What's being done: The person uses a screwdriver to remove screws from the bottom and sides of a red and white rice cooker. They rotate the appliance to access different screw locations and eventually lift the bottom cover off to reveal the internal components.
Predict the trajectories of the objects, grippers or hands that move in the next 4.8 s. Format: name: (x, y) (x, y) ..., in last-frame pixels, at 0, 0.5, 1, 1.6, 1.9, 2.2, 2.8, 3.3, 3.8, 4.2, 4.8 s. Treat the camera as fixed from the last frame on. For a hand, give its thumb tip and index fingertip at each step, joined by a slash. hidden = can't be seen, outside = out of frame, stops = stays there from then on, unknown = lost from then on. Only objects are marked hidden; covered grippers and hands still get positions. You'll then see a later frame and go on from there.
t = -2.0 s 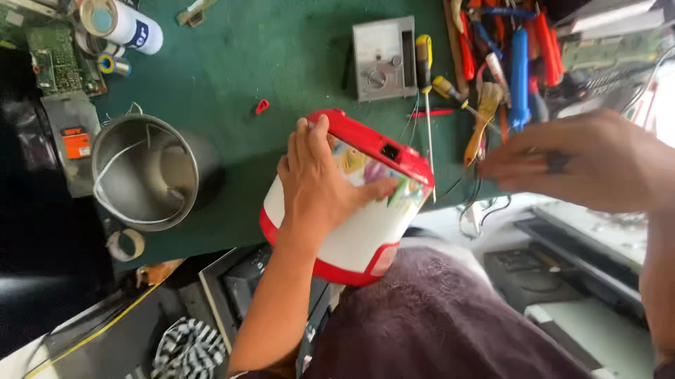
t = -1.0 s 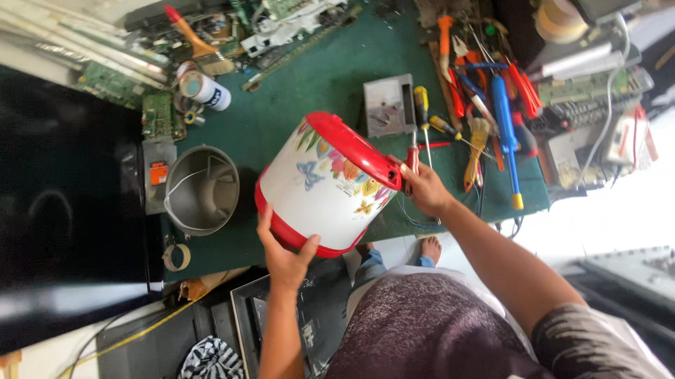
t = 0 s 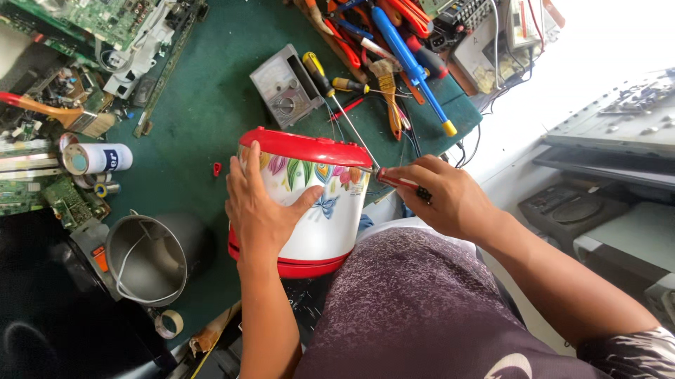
red and white floral rice cooker: (302, 202) (298, 197) (298, 195) (298, 198) (300, 202) (302, 202) (301, 202) (306, 205) (333, 186) (336, 185) (301, 197)
short screwdriver with red striped handle: (403, 184) (390, 170) (398, 168) (376, 181) (365, 179) (374, 172) (346, 167) (316, 164) (360, 101) (371, 119) (355, 138)
left hand: (321, 187)/(250, 140) (321, 188)/(251, 140) (324, 189)/(251, 141) (353, 196)/(277, 148) (356, 197)/(280, 149) (359, 197)/(283, 149) (367, 210)/(300, 160) (371, 225)/(314, 164) (224, 248)/(201, 250) (242, 275)/(242, 275) (288, 247)/(226, 239)
right hand: (398, 187)/(386, 172) (389, 179)/(382, 171) (402, 162)/(394, 164) (390, 191)/(373, 167) (381, 187)/(367, 171) (381, 173)/(375, 159) (366, 167)/(372, 153) (345, 162)/(326, 137) (358, 120)/(370, 106) (377, 128)/(383, 119) (375, 135)/(382, 129)

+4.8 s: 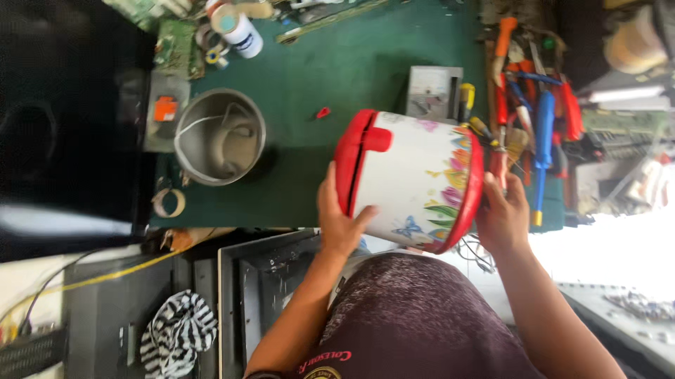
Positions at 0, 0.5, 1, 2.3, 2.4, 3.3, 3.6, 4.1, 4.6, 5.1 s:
red and white floral rice cooker: (409, 179) (365, 144) (365, 139) (370, 137) (369, 137) (374, 139) (371, 137) (362, 141) (365, 146) (360, 143)
short screwdriver with red striped handle: (498, 166) (435, 174) (487, 168) (473, 149) (491, 136) (465, 171) stops
left hand: (379, 208)/(331, 165) (331, 132)/(315, 85) (348, 118)/(326, 74) (357, 107)/(330, 73) (356, 107)/(330, 75) (355, 100)/(329, 73) (346, 110)/(321, 73) (309, 102)/(299, 92) (298, 118)/(327, 147) (290, 187)/(287, 146)
right hand: (499, 176)/(504, 177) (418, 187)/(429, 179) (484, 182)/(490, 160) (474, 162)/(468, 140) (491, 141)/(495, 127) (406, 206)/(415, 184) (411, 206)/(435, 162) (405, 191)/(436, 148) (384, 128)/(424, 108) (399, 122)/(424, 105)

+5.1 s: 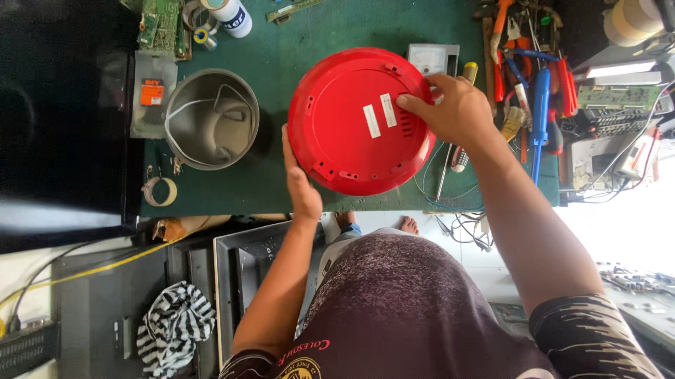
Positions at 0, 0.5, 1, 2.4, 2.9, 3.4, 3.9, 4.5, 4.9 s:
red and white floral rice cooker: (362, 122) (370, 123) (367, 116) (356, 87) (371, 99) (335, 151) (338, 148) (341, 153) (343, 154)
left hand: (292, 168)/(286, 127) (314, 162)/(293, 140) (329, 170)/(293, 133) (338, 150)/(292, 107) (302, 119)/(318, 118) (305, 128)/(260, 121) (296, 107)/(273, 108) (317, 130)/(283, 113) (373, 134)/(364, 86)
right hand: (401, 100)/(425, 83) (432, 99)/(435, 75) (417, 66)/(427, 62) (431, 71)/(436, 37) (434, 79)/(444, 51) (408, 160)/(401, 155) (392, 187)/(398, 148) (412, 118)/(404, 92) (375, 97)/(366, 104)

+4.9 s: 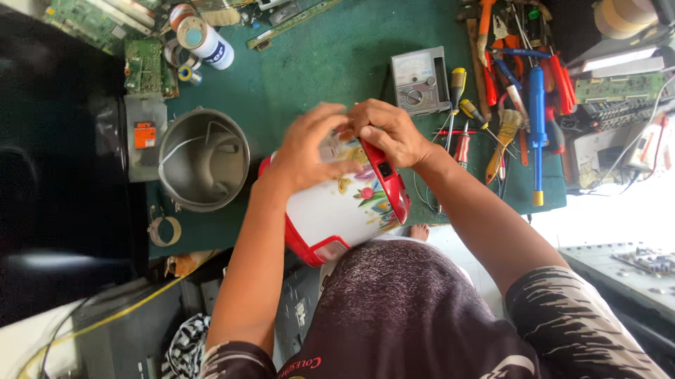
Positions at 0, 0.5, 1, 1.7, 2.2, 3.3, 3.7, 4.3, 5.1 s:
red and white floral rice cooker: (335, 192) (337, 189) (344, 185) (352, 190) (350, 190) (340, 181) stops
short screwdriver with red striped handle: (462, 149) (462, 149) (466, 154) (450, 231) (437, 230) (494, 186) (470, 166) stops
left hand: (363, 169)/(348, 121) (367, 171)/(362, 119) (361, 166)/(357, 131) (364, 164)/(357, 132) (366, 166)/(359, 135) (323, 132)/(333, 111) (373, 186)/(364, 128) (376, 176)/(361, 124) (375, 176)/(360, 123)
right hand: (360, 133)/(353, 138) (370, 132)/(366, 133) (442, 182)/(469, 173) (453, 244)/(469, 223) (420, 241)/(418, 218) (487, 201)/(495, 185) (424, 188)/(425, 188) (385, 193)/(391, 188) (394, 191)/(406, 190)

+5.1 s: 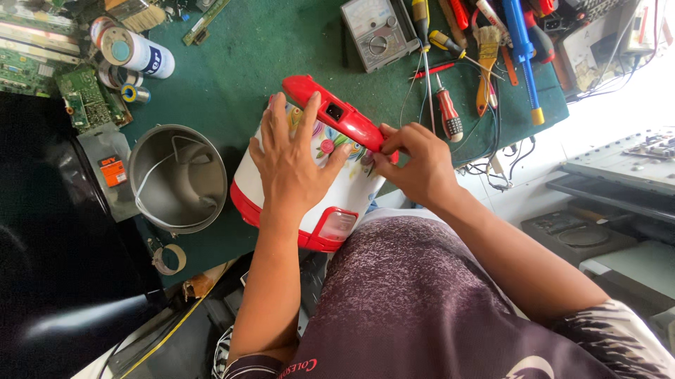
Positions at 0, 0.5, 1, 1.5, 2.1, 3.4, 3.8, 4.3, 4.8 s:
small yellow and black screwdriver: (454, 47) (454, 47) (454, 47) (455, 52) (490, 116) (443, 131) (438, 127) (440, 117) (432, 104)
left hand: (349, 148)/(315, 94) (353, 149)/(320, 94) (345, 148)/(317, 100) (357, 162)/(320, 106) (358, 160)/(305, 96) (361, 155)/(306, 94) (361, 154)/(308, 96) (368, 159)/(309, 98) (369, 157)/(312, 98)
right hand: (376, 157)/(388, 153) (372, 161)/(386, 138) (428, 138)/(431, 124) (462, 72)/(468, 63) (434, 128)/(443, 129) (393, 135)/(410, 134) (387, 138)/(407, 133) (393, 132)/(406, 133) (385, 129)/(403, 121)

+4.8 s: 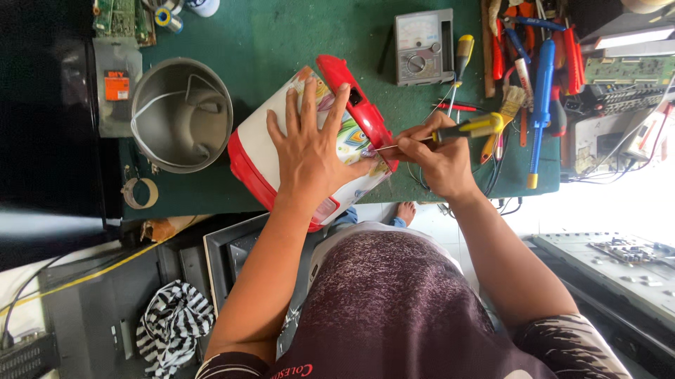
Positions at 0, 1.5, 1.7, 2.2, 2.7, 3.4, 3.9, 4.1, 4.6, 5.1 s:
red and white floral rice cooker: (313, 145) (324, 141) (327, 141) (325, 141) (316, 137) (311, 138) (300, 139) (294, 142) stops
small yellow and black screwdriver: (454, 132) (401, 116) (399, 116) (397, 114) (494, 117) (476, 106) (476, 106) (476, 106) (476, 106) hidden
long yellow and black screwdriver: (459, 77) (459, 77) (459, 77) (459, 77) (459, 77) (459, 77) (457, 70) (486, 37) (550, 172) (453, 222)
left hand: (377, 162)/(346, 87) (367, 129)/(361, 138) (365, 128)/(360, 129) (349, 127)/(344, 127) (336, 143)/(341, 136) (336, 161)/(341, 138) (341, 160)/(343, 137) (339, 157)/(339, 137) (345, 140)/(335, 111) (341, 145)/(350, 117)
right hand: (401, 141)/(420, 140) (368, 139)/(372, 127) (367, 136)/(371, 124) (365, 133)/(370, 122) (478, 128)/(490, 124) (457, 139)/(469, 141) (452, 63)/(475, 46) (487, 25)/(500, 2) outside/(660, 146) (661, 268)/(513, 150)

